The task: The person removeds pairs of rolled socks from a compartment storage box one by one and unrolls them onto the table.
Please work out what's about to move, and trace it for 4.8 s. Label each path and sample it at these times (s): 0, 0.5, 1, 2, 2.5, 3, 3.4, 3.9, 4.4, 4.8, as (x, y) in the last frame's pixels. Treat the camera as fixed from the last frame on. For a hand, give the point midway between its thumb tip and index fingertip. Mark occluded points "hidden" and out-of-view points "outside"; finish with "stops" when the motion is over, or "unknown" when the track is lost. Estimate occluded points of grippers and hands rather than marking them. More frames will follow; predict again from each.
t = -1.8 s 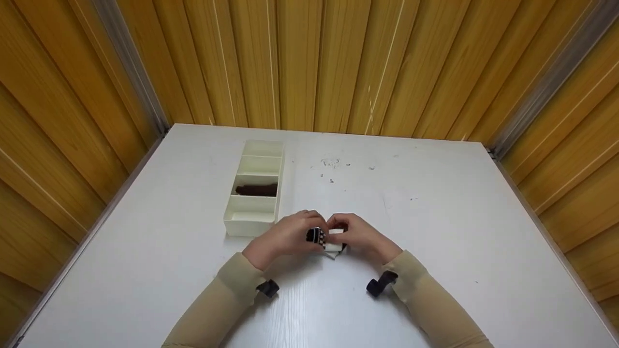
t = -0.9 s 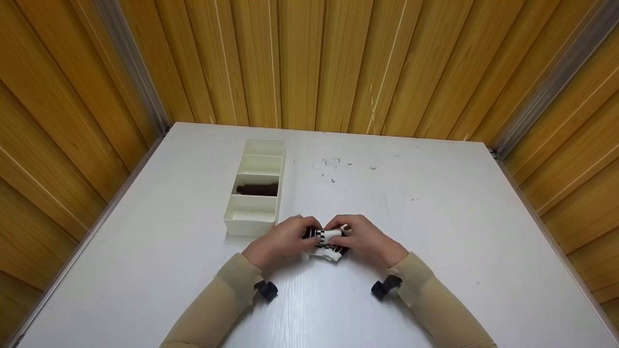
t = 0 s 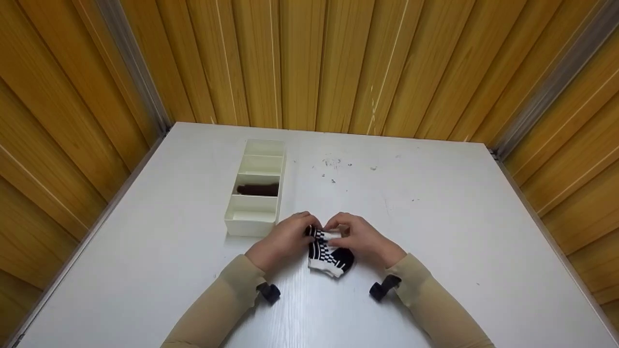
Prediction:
black and white checkered sock: (327, 250) (328, 252) (328, 252) (328, 248) (328, 248) (335, 253) (327, 237) (324, 232) (330, 225) (332, 226)
black and white checkered sock: (327, 251) (328, 253) (328, 253) (329, 249) (328, 248) (335, 254) (328, 237) (325, 232) (330, 227) (332, 228)
left hand: (322, 237) (322, 232) (322, 227) (325, 216) (321, 211) (337, 235) (349, 265) (348, 265) (334, 237) (334, 230)
right hand: (332, 239) (334, 234) (332, 232) (334, 221) (339, 217) (331, 217) (332, 223) (341, 223) (362, 230) (355, 249)

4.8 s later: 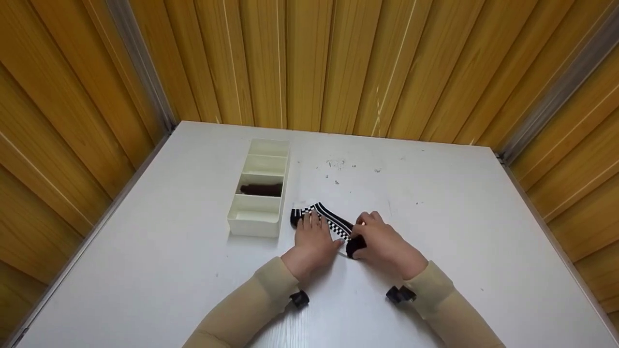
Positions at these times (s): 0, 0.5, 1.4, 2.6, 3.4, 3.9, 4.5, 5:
black and white checkered sock: (335, 227) (331, 228) (330, 231) (324, 228) (324, 229) (318, 224) (316, 226) (318, 220)
black and white checkered sock: (335, 229) (330, 230) (330, 233) (312, 229) stops
left hand: (337, 231) (335, 235) (332, 240) (345, 261) (337, 258) (330, 258) (328, 257) (336, 252)
right hand: (358, 251) (356, 261) (343, 272) (353, 208) (339, 208) (335, 204) (330, 205) (333, 196)

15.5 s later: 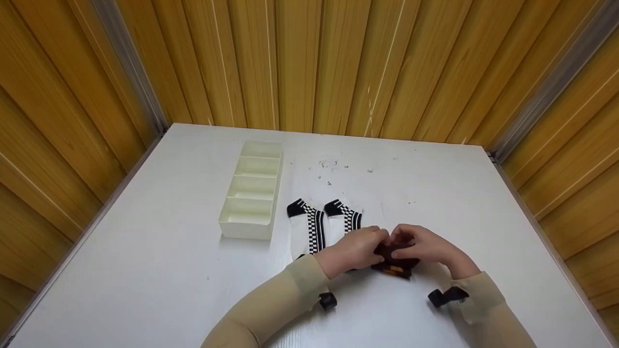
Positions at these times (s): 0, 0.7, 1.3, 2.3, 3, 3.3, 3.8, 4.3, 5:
left hand: (389, 255) (390, 241) (388, 236) (392, 225) (385, 218) (382, 212) (388, 227) (392, 227) (392, 222)
right hand: (397, 253) (401, 245) (399, 240) (399, 229) (397, 222) (396, 213) (394, 212) (394, 205) (398, 204)

